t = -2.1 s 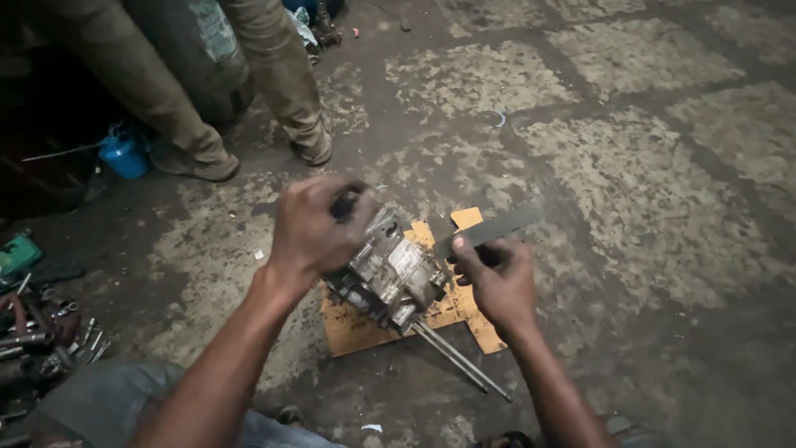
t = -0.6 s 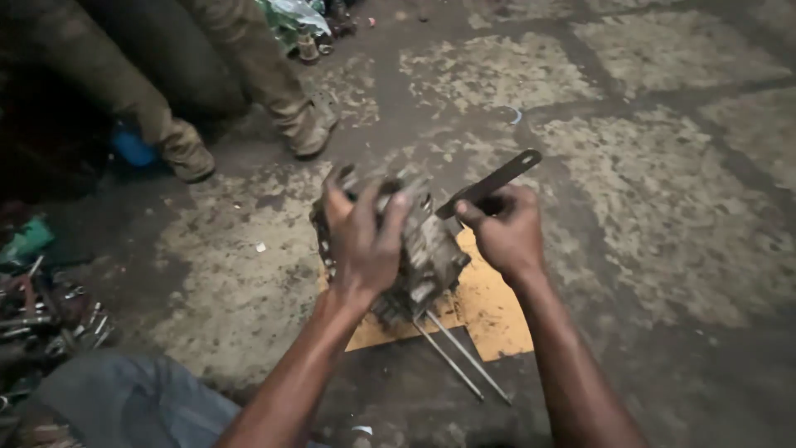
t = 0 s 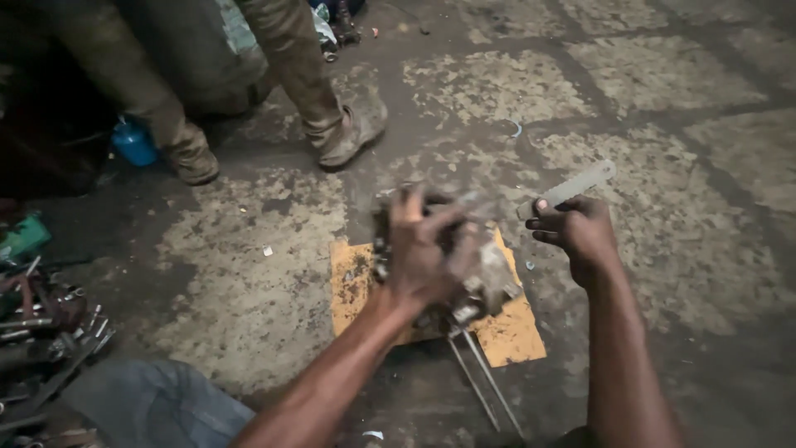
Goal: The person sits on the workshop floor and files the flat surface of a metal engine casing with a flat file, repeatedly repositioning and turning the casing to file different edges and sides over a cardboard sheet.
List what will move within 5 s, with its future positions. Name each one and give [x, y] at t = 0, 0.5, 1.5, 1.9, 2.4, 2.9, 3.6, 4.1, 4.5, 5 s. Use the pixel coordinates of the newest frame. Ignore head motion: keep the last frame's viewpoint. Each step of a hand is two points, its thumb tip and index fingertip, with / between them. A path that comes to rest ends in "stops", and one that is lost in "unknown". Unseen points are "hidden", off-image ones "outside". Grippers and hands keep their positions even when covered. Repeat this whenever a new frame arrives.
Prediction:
metal engine casing with long studs: [448, 264] [445, 244] [331, 219] [317, 229] [313, 233] [310, 232] [305, 224] [314, 226] [301, 221] [317, 223]
flat metal file blade: [567, 190] [569, 214] [481, 174] [367, 183] [315, 172] [323, 173] [267, 231] [268, 234] [269, 236] [369, 208]
left hand: [474, 226]/[483, 199] [516, 200]/[497, 166] [307, 140]/[314, 171] [293, 163]/[314, 181] [287, 168]/[313, 180] [286, 171]/[314, 178] [285, 169]/[308, 186] [288, 171]/[314, 189] [279, 167]/[307, 184] [263, 162]/[291, 199]
right hand: [539, 204]/[537, 207] [557, 207]/[552, 204] [451, 178]/[449, 192] [346, 191]/[358, 196] [304, 177]/[302, 171] [309, 203]/[296, 201] [291, 236]/[266, 226] [298, 201]/[295, 200] [295, 247]/[272, 234] [342, 217]/[361, 219]

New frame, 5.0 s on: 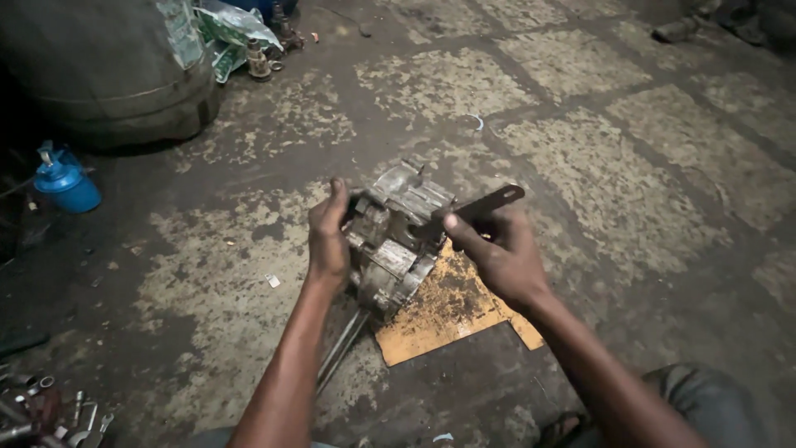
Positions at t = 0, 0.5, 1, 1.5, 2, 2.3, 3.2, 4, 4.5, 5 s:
metal engine casing with long studs: [393, 239] [392, 254] [385, 255] [393, 248] [400, 243] [397, 248] [404, 242] [402, 247] [393, 247] [393, 251]
flat metal file blade: [470, 213] [399, 173] [379, 209] [405, 167] [434, 157] [414, 195] [430, 181] [448, 214] [429, 211] [407, 222]
left hand: [335, 187]/[357, 221] [397, 246]/[373, 225] [389, 249]/[375, 220] [398, 249]/[378, 222] [402, 250]/[381, 223] [403, 255]/[382, 213] [395, 237]/[382, 232] [384, 238]/[374, 220] stops
right hand: [451, 225]/[454, 225] [386, 171]/[381, 169] [374, 219]/[374, 216] [399, 163]/[391, 166] [421, 183]/[410, 193] [406, 220]/[399, 229] [413, 204]/[418, 186] [415, 223]/[422, 211] [408, 213]/[412, 205] [397, 213]/[410, 220]

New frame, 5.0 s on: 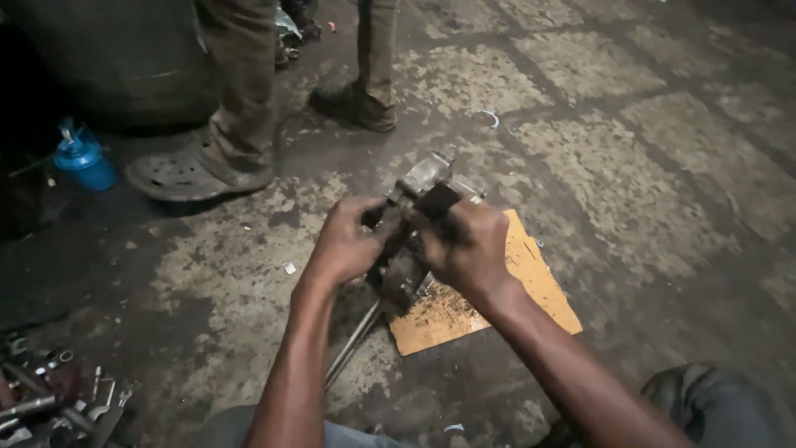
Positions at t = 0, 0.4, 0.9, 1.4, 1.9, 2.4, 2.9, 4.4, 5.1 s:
metal engine casing with long studs: [410, 236] [418, 235] stops
flat metal file blade: [432, 207] [449, 191] [451, 222] [443, 260] [450, 244] [444, 233] [419, 255] [432, 263] [438, 223]
left hand: [399, 226]/[391, 203] [405, 224]/[398, 201] [421, 237]/[403, 202] [412, 236]/[398, 203] [406, 232]/[393, 203] [398, 233]/[390, 208] [401, 235]/[404, 212] [405, 241]/[393, 208] [409, 243]/[396, 205]
right hand: [423, 198]/[435, 205] [437, 216]/[435, 205] [444, 215]/[447, 208] [435, 261]/[430, 224] [421, 235]/[425, 218] [427, 240]/[436, 214] [424, 244]/[425, 217] [435, 245]/[425, 223] [431, 251]/[434, 218]

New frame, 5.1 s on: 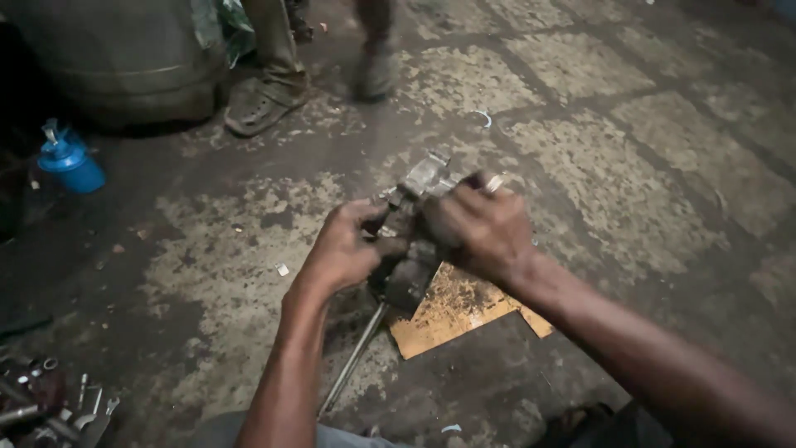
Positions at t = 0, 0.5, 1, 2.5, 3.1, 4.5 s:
metal engine casing with long studs: [413, 231] [420, 227] [436, 240] [444, 236] [444, 240] [459, 238]
flat metal file blade: [429, 224] [427, 254] [435, 252] [425, 266] [416, 272] [529, 212]
left hand: [400, 244]/[387, 206] [405, 254]/[394, 215] [403, 252]/[408, 225] [403, 261]/[416, 223] [407, 261]/[426, 230] [446, 268]/[437, 230]
right hand: [422, 252]/[425, 219] [453, 229]/[436, 209] [434, 264]/[427, 241] [453, 246]/[453, 218] [446, 263]/[438, 236] [494, 228]/[494, 229]

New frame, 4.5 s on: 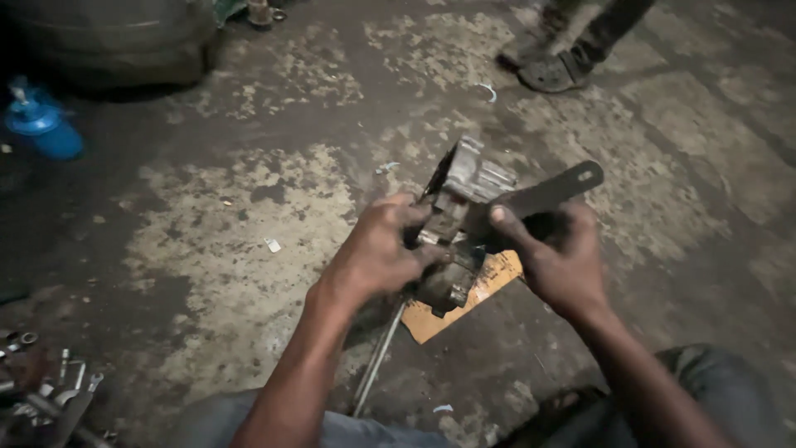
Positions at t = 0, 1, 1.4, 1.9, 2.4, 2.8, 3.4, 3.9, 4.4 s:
metal engine casing with long studs: [458, 224] [455, 233] [455, 229] [443, 236] [445, 236] [453, 230] [455, 230] [461, 228] [446, 224]
flat metal file blade: [535, 199] [483, 240] [478, 241] [471, 241] [483, 221] [475, 231] [525, 193] [576, 198] [548, 218]
left hand: [444, 256]/[434, 215] [442, 261]/[439, 225] [441, 262]/[437, 225] [442, 262]/[437, 225] [434, 260]/[439, 223] [432, 257]/[432, 211] [441, 259]/[438, 218] [446, 258]/[425, 211] [439, 218]/[426, 210]
right hand: [498, 216]/[496, 216] [477, 252]/[465, 237] [489, 246]/[488, 235] [474, 267]/[475, 243] [467, 250]/[463, 236] [486, 233]/[473, 236] [493, 215]/[479, 209] [524, 209]/[524, 204] [517, 229]/[515, 229]

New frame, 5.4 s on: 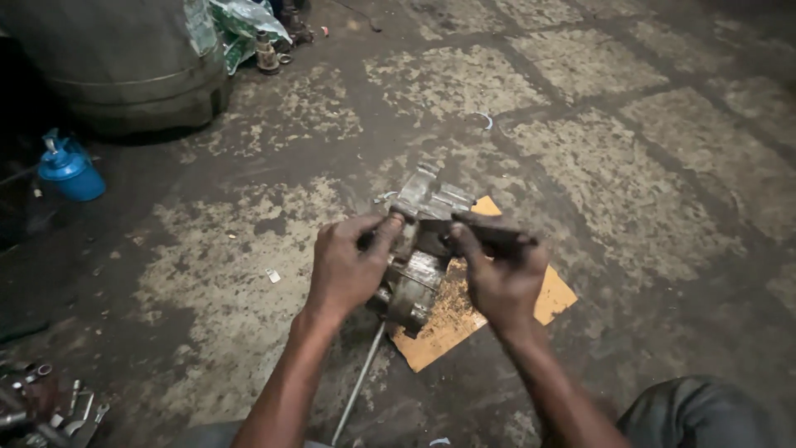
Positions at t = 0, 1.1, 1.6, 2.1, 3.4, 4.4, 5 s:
metal engine casing with long studs: [418, 249] [410, 240] [415, 228] [408, 230] [416, 232] [421, 244] [427, 237]
flat metal file blade: [475, 238] [437, 253] [427, 262] [426, 255] [428, 247] [507, 217] [456, 164]
left hand: [394, 227]/[391, 224] [422, 250]/[400, 223] [413, 250]/[388, 211] [415, 252]/[399, 221] [390, 211]/[389, 215] [432, 221]/[391, 196] [426, 185]/[411, 171]
right hand: [456, 231]/[462, 221] [436, 270]/[447, 248] [420, 279]/[438, 247] [421, 267]/[434, 245] [426, 264]/[437, 225] [475, 221]/[481, 206] [457, 157]/[450, 144]

